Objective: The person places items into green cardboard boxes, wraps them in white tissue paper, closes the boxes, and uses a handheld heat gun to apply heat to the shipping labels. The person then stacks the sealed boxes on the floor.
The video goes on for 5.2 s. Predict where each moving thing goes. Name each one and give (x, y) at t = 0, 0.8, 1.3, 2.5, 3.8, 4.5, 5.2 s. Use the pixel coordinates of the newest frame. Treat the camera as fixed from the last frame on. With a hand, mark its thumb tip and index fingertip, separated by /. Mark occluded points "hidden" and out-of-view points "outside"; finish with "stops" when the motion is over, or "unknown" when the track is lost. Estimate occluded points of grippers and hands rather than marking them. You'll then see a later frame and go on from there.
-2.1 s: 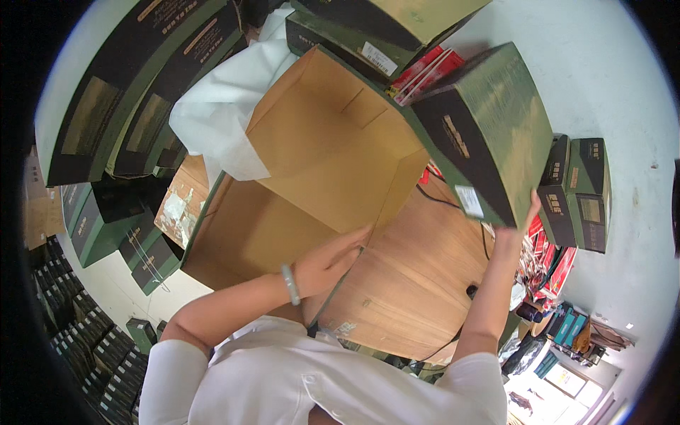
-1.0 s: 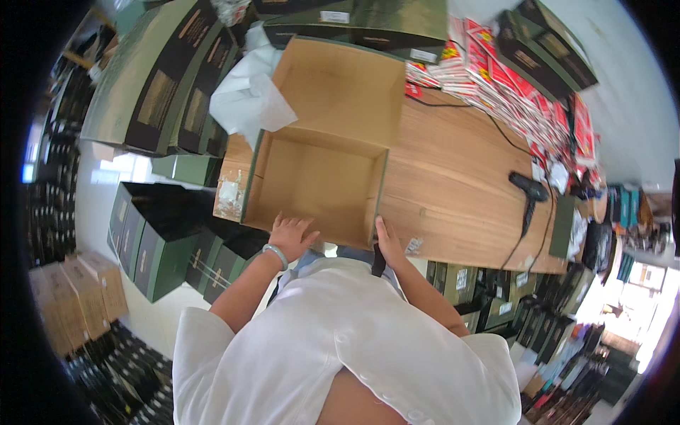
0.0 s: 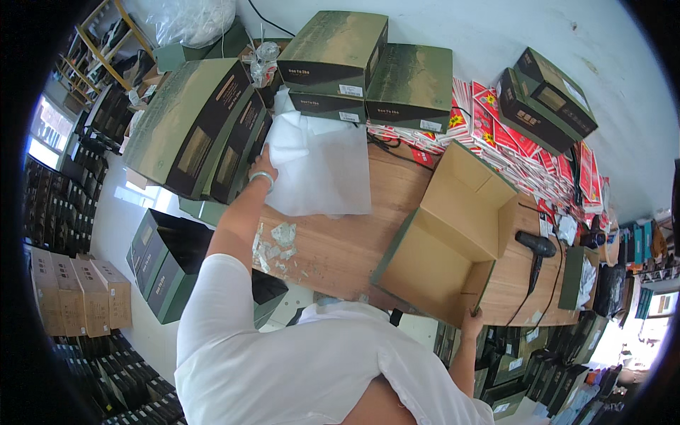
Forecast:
bundle of white tissue sheets: (317, 168) (300, 207) (286, 234) (293, 174) (331, 222) (336, 199) (316, 201)
left hand: (274, 171)/(266, 144) (229, 202)/(234, 210) (246, 235)/(250, 245) (296, 123)/(292, 123) (285, 260)/(284, 251) (294, 210)/(290, 216) (301, 212)/(308, 211)
right hand: (468, 308)/(475, 305) (355, 236)/(361, 198) (307, 254)/(318, 232) (322, 134)/(342, 57) (354, 269)/(354, 267) (358, 229)/(389, 226) (359, 226)/(361, 227)

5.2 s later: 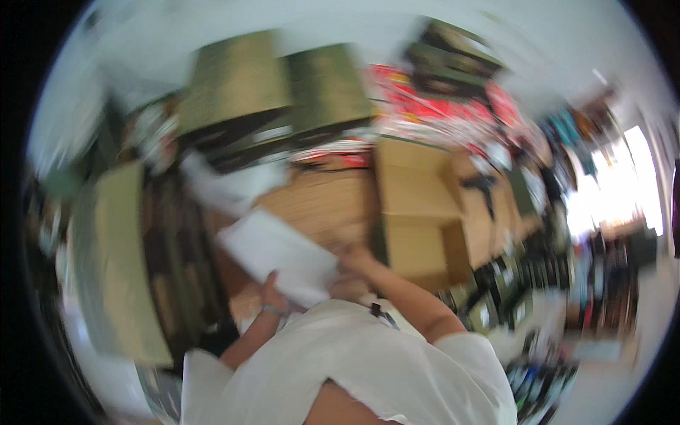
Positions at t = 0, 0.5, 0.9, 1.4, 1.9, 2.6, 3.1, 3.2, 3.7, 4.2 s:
bundle of white tissue sheets: (282, 255) (259, 256) (245, 229) (221, 180) (218, 157) (227, 159) (245, 177) (249, 181) (228, 191) (240, 192)
stack of two green shoeboxes: (236, 101) (236, 101) (231, 104) (232, 98) (224, 83) (223, 82) (227, 87) (225, 87) (225, 115) (212, 115)
left hand: (274, 273)/(277, 266) (265, 265)/(258, 255) (252, 245)/(251, 237) (232, 175)/(229, 171) (212, 160)/(220, 138) (199, 152)/(211, 132) (207, 136)/(208, 140) (204, 136)/(200, 143) (220, 196)/(211, 202) (267, 242)/(255, 233)
right hand: (335, 255)/(335, 254) (273, 170)/(272, 171) (260, 160)/(256, 157) (258, 140)/(250, 150) (256, 121)/(247, 139) (255, 124)/(246, 139) (256, 128)/(247, 142) (252, 129)/(244, 143) (262, 172)/(256, 168) (253, 164)/(247, 168)

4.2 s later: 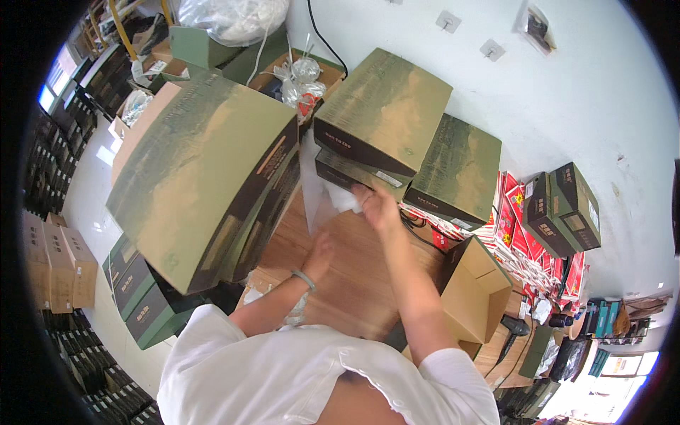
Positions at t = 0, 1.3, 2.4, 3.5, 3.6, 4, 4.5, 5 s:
open empty green shoebox: (471, 297) (471, 297) (366, 314) hidden hidden hidden hidden hidden
stack of two green shoeboxes: (377, 122) (395, 133) stops
green shoebox with shipping label: hidden outside outside outside outside outside (417, 422) outside
left hand: (328, 249)/(323, 233) (242, 317)/(244, 309) (292, 335)/(290, 328) (469, 354)/(474, 343) (473, 354)/(479, 343) (477, 358)/(482, 346) (482, 357)/(483, 345) (473, 357)/(481, 347)
right hand: (372, 185)/(364, 182) (386, 353)/(392, 348) (376, 375)/(376, 366) outside outside outside outside/(385, 422) outside

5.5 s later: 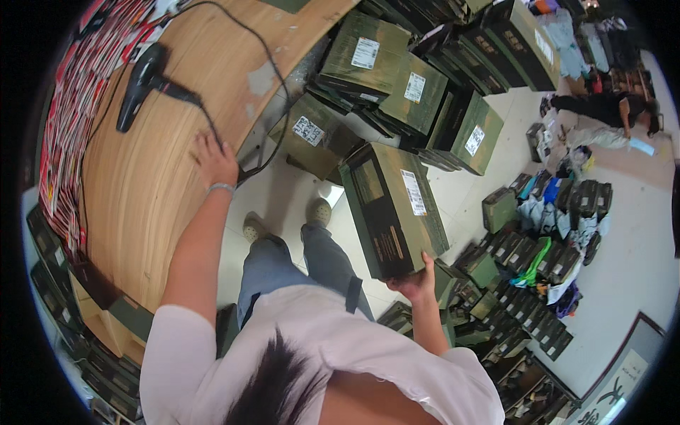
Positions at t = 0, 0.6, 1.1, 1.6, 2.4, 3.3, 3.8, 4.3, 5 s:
green shoebox with shipping label: (395, 210) (163, 249) (125, 234) (126, 225) (110, 231) (83, 225) (92, 218) (85, 244) (85, 244)
black sneaker: hidden hidden hidden hidden hidden (133, 241) (126, 255) (107, 201) (119, 217)
crumpled clear plastic wrap: hidden hidden hidden hidden hidden (79, 340) (79, 340) (96, 314) (114, 409)
left hand: (225, 143)/(206, 131) (178, 244)/(168, 226) (118, 252)/(119, 250) (151, 267)/(155, 274) (130, 286)/(141, 269) (155, 276)/(144, 273) (162, 283)/(151, 276) (139, 254)/(128, 257) (153, 384)/(148, 381)
right hand: (429, 252)/(400, 247) (237, 292)/(237, 263) (166, 296)/(174, 292) (114, 153)/(112, 131) (144, 146)/(165, 154) (150, 243)/(121, 244) (140, 253)/(117, 240) (110, 213)/(110, 176) (130, 223)/(114, 190)

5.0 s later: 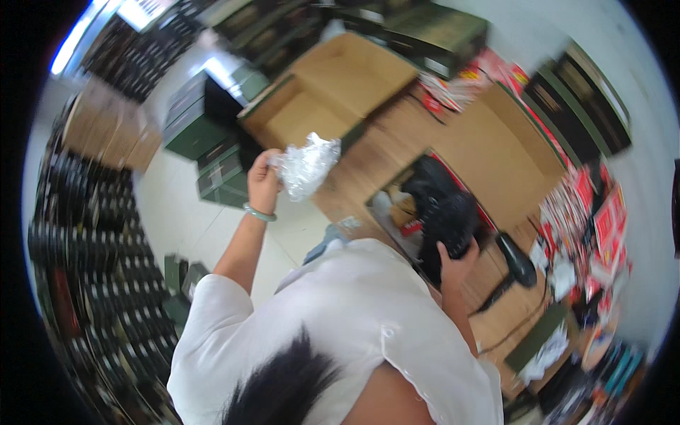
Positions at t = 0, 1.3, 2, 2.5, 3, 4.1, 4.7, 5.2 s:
black sneaker: (448, 228) hidden hidden (420, 230) (499, 262) (510, 304) stops
black sneaker with tag: (427, 186) (427, 186) (427, 186) (427, 186) (427, 186) (427, 186) (438, 214) (510, 215)
long white tissue sheet: (389, 218) hidden hidden hidden (416, 247) (454, 256) (295, 178) (281, 199)
left hand: (276, 160)/(281, 154) (280, 341)/(285, 341) (297, 391)/(289, 393) (302, 340)/(301, 338) (383, 222)/(392, 215) (436, 263)/(442, 260) (160, 115)/(134, 116) (152, 145)/(141, 151)
right hand: (440, 244)/(470, 235) (426, 215)/(448, 198) (396, 212)/(414, 190) (427, 233)/(451, 215) (487, 273)/(519, 275) (458, 296)/(468, 269) (429, 242)/(460, 209) (474, 250)/(517, 242)

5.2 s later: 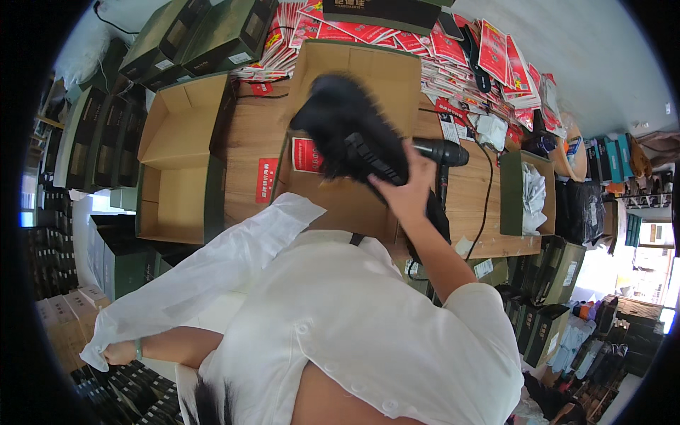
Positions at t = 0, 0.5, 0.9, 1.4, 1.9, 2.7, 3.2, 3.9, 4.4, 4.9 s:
black sneaker with tag: (353, 136) (475, 199) (478, 208) stops
long white tissue sheet: (207, 271) (206, 273) (202, 279) (200, 291) (212, 306) (222, 214) (260, 78) (356, 140) (364, 135) (348, 148)
red printed packet: (313, 155) (313, 155) (313, 155) (333, 184) (361, 136) (450, 126) stops
left hand: (99, 319)/(98, 331) (97, 310)/(96, 319) (97, 323)/(98, 330) (108, 377)/(110, 371) (113, 362)/(108, 358) (90, 243)/(95, 228) (206, 221)/(197, 210) (337, 223)/(340, 205) (339, 146)/(342, 125) (329, 137)/(321, 124)
right hand: (377, 180)/(408, 141) (467, 210)/(493, 212) (466, 184)/(482, 178) (348, 196)/(357, 163) (371, 159)/(386, 156) (324, 147)/(326, 151) (424, 41)/(425, 25) (434, 110)/(444, 88) (381, 158)/(394, 136) (393, 153)/(390, 124)

